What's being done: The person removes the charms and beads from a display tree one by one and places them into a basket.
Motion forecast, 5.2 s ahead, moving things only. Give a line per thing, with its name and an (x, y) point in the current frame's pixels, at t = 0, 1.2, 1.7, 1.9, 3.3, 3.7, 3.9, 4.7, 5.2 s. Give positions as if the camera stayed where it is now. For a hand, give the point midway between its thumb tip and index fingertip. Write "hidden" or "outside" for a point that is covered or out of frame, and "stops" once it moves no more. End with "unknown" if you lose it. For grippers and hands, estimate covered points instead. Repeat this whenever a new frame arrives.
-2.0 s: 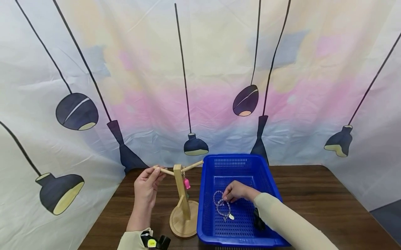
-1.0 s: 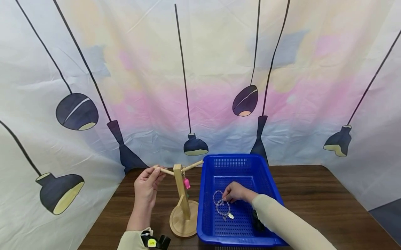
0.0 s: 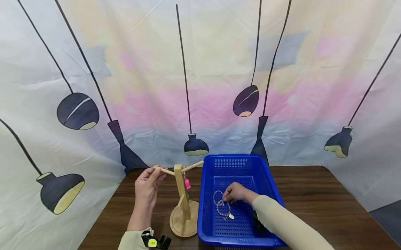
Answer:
right hand: (219, 202) (220, 192) (218, 183) (217, 179) (196, 162) (196, 162) (196, 164) (190, 176) (181, 183)

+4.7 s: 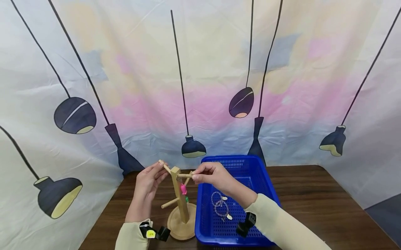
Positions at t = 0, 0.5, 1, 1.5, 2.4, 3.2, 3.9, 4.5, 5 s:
left hand: (158, 163) (163, 160) (169, 158) (168, 158) (156, 193) stops
right hand: (187, 177) (178, 184) (166, 189) (163, 190) (164, 190) (162, 189) (169, 184) (174, 179) (171, 179)

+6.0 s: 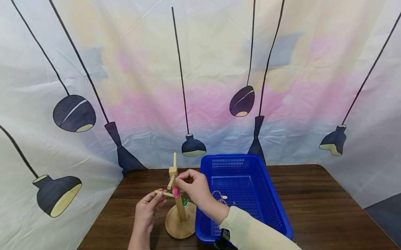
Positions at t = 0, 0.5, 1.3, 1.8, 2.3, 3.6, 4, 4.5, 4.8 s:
pink charm keyring: (175, 191) (175, 193) (175, 196) (174, 198) (174, 200) (197, 199) (208, 190) (215, 191) (218, 192)
right hand: (170, 181) (170, 182) (170, 184) (170, 187) (170, 189) (193, 189) (205, 181) (211, 181) (214, 183)

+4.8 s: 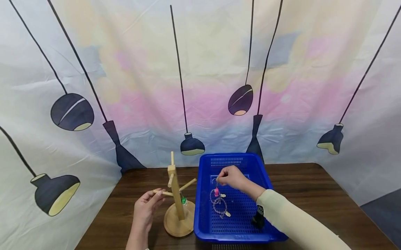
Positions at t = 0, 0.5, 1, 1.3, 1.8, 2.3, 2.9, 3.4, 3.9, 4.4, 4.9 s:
pink charm keyring: (216, 190) (225, 193) (229, 196) (229, 196) (227, 193) stops
right hand: (212, 182) (223, 186) (228, 187) (227, 186) (225, 184) (225, 184) (221, 183) (220, 185) stops

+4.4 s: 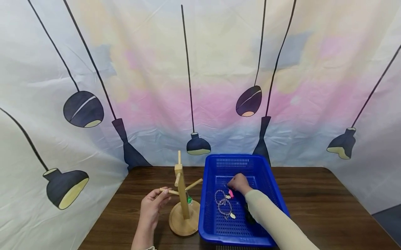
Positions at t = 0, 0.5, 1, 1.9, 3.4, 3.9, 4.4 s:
right hand: (226, 188) (225, 188) (224, 185) (222, 171) (201, 179) (196, 180) (195, 180)

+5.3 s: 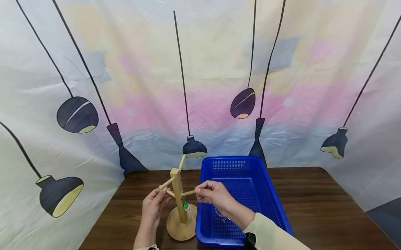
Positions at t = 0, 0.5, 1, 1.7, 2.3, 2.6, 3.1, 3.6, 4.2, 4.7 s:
left hand: (161, 190) (165, 186) (169, 184) (175, 185) (176, 186) (177, 184) (159, 179) (152, 174) stops
right hand: (190, 191) (186, 198) (180, 205) (171, 210) stops

